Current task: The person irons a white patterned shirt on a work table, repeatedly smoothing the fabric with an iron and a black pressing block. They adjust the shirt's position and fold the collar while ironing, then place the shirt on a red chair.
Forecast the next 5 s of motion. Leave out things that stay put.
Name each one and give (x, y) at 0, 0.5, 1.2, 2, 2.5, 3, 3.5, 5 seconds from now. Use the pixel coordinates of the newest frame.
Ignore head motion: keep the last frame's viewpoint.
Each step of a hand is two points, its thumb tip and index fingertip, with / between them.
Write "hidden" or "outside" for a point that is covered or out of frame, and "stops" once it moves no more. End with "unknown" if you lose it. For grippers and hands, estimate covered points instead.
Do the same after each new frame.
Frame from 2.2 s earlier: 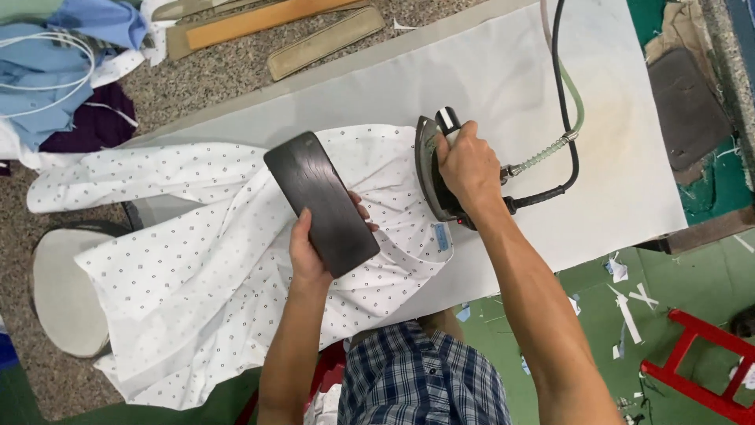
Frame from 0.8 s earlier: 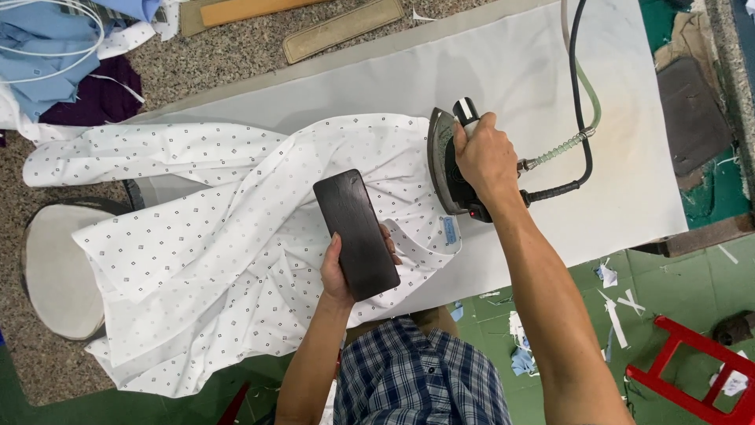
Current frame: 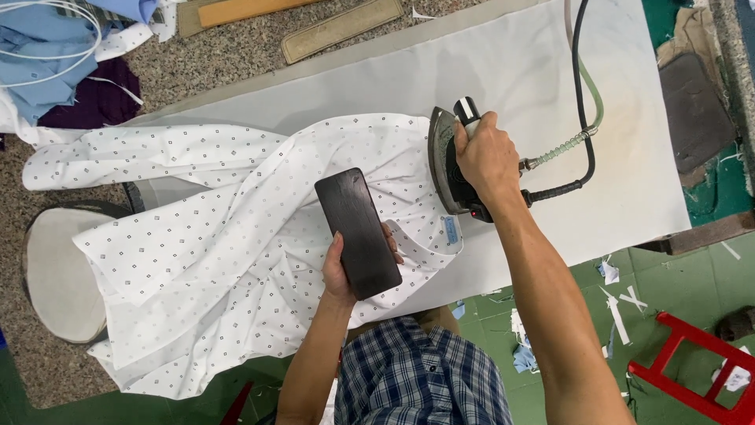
steam iron: (462, 168) (464, 167) (466, 165) (614, 55) stops
black pressing block: (359, 234) (361, 231) (377, 219) (468, 143) (461, 153) (450, 143) (447, 140) (492, 179)
left hand: (347, 234)/(380, 221) (346, 230)/(382, 217) (361, 221)/(396, 205) (482, 158)/(460, 127) (441, 127)/(416, 110) (417, 137)/(402, 122) stops
right hand: (460, 124)/(480, 134) (460, 126)/(482, 134) (459, 126)/(478, 135) (615, 66)/(656, 14) (504, 134)/(517, 101) (430, 146)/(436, 119) (429, 143)/(435, 114) (450, 219)/(445, 178)

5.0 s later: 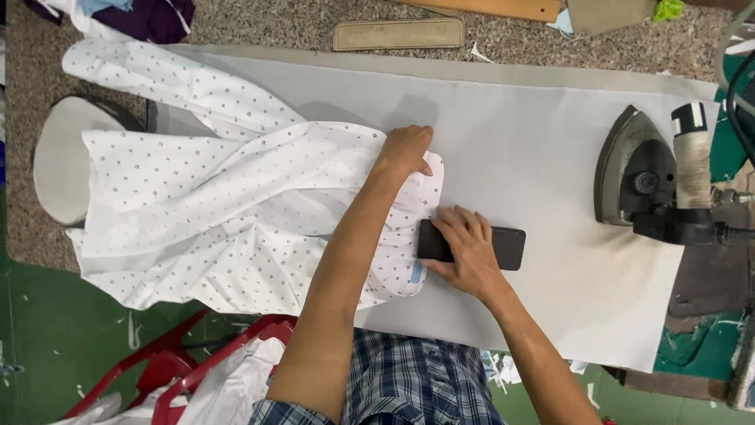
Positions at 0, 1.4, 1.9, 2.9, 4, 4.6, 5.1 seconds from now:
white patterned shirt: (242, 207) (243, 193) (237, 198) (236, 208) (282, 208) (273, 212) (269, 206)
black pressing block: (472, 244) (470, 232) (463, 251) (544, 212) stops
left hand: (426, 171)/(424, 147) (431, 183)/(425, 175) (416, 213)/(414, 213) (325, 271)/(328, 269) (347, 306)/(346, 298) (409, 292)/(416, 301) (429, 287)/(401, 270)
right hand: (421, 261)/(433, 221) (448, 207)/(448, 217) (443, 225)/(446, 234) (372, 276)/(372, 272) (454, 238)/(450, 244) (431, 266)/(431, 282) (434, 255)/(433, 266)

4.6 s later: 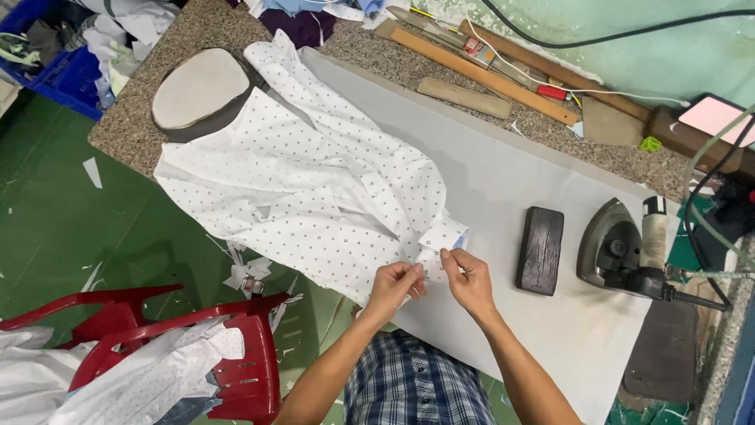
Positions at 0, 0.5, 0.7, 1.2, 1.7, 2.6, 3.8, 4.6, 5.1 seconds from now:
white patterned shirt: (319, 189) (319, 184) (322, 190) (327, 188) (327, 191) (323, 185) (190, 200) (324, 205) (332, 212)
black pressing block: (540, 250) (540, 250) (540, 250) (540, 250) (540, 250) (540, 250) (540, 250) (539, 238) (519, 184)
left hand: (422, 266)/(424, 279) (437, 272)/(415, 258) (434, 272)/(430, 283) (439, 274)/(435, 286) (430, 266)/(432, 264) (447, 257)/(436, 261) (46, 264)/(53, 277) (423, 230)/(410, 234) (440, 235)/(426, 238)
right hand: (445, 253)/(440, 269) (447, 251)/(442, 263) (448, 244)/(444, 257) (451, 254)/(447, 268) (451, 258)/(448, 277) (440, 255)/(434, 260) (171, 220)/(170, 220) (508, 257)/(533, 245) (444, 297)/(437, 268)

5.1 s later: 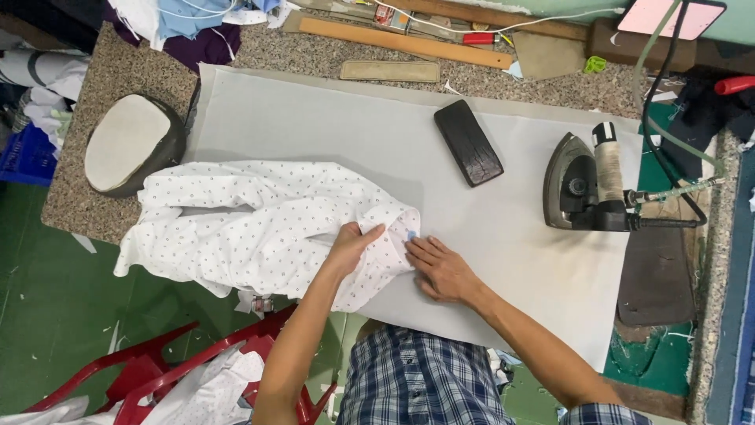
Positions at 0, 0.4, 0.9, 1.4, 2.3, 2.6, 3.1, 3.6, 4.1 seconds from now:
steam iron: (586, 187) (586, 187) (586, 183) (586, 192) (452, 275) (452, 265) (457, 273) (456, 267) (455, 257)
left hand: (389, 222)/(379, 228) (396, 230)/(384, 238) (394, 233)/(387, 242) (395, 236)/(362, 245) (395, 244)/(383, 253) (395, 243)/(384, 250) (396, 245)/(384, 247) (400, 245)/(390, 248) (403, 243)/(392, 248)
right hand: (418, 279)/(405, 252) (411, 289)/(415, 238) (579, 211)/(615, 184) (586, 167)/(592, 166) (429, 265)/(451, 258) (428, 253)/(450, 249) (431, 268)/(450, 259) (430, 258)/(451, 251) (430, 249)/(449, 243)

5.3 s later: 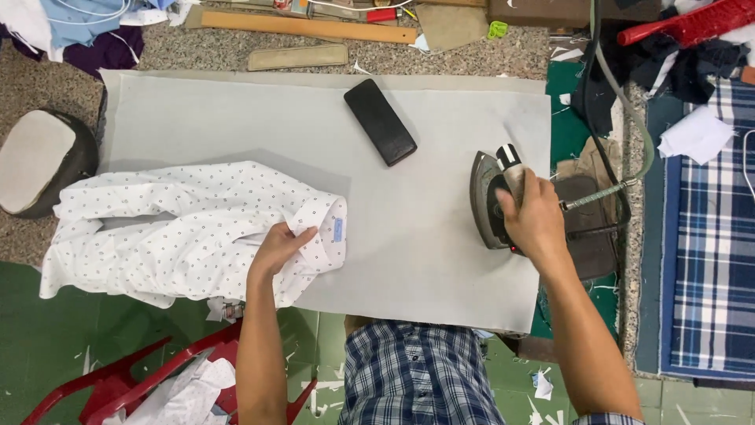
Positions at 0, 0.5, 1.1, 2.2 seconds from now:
white patterned shirt: (201, 233) (188, 240) (185, 233) (184, 233)
black pressing block: (380, 122) (380, 122) (400, 237) (369, 230)
right hand: (501, 197)/(530, 176) (411, 199)/(416, 170) (396, 265)/(413, 243) (342, 221)/(341, 218)

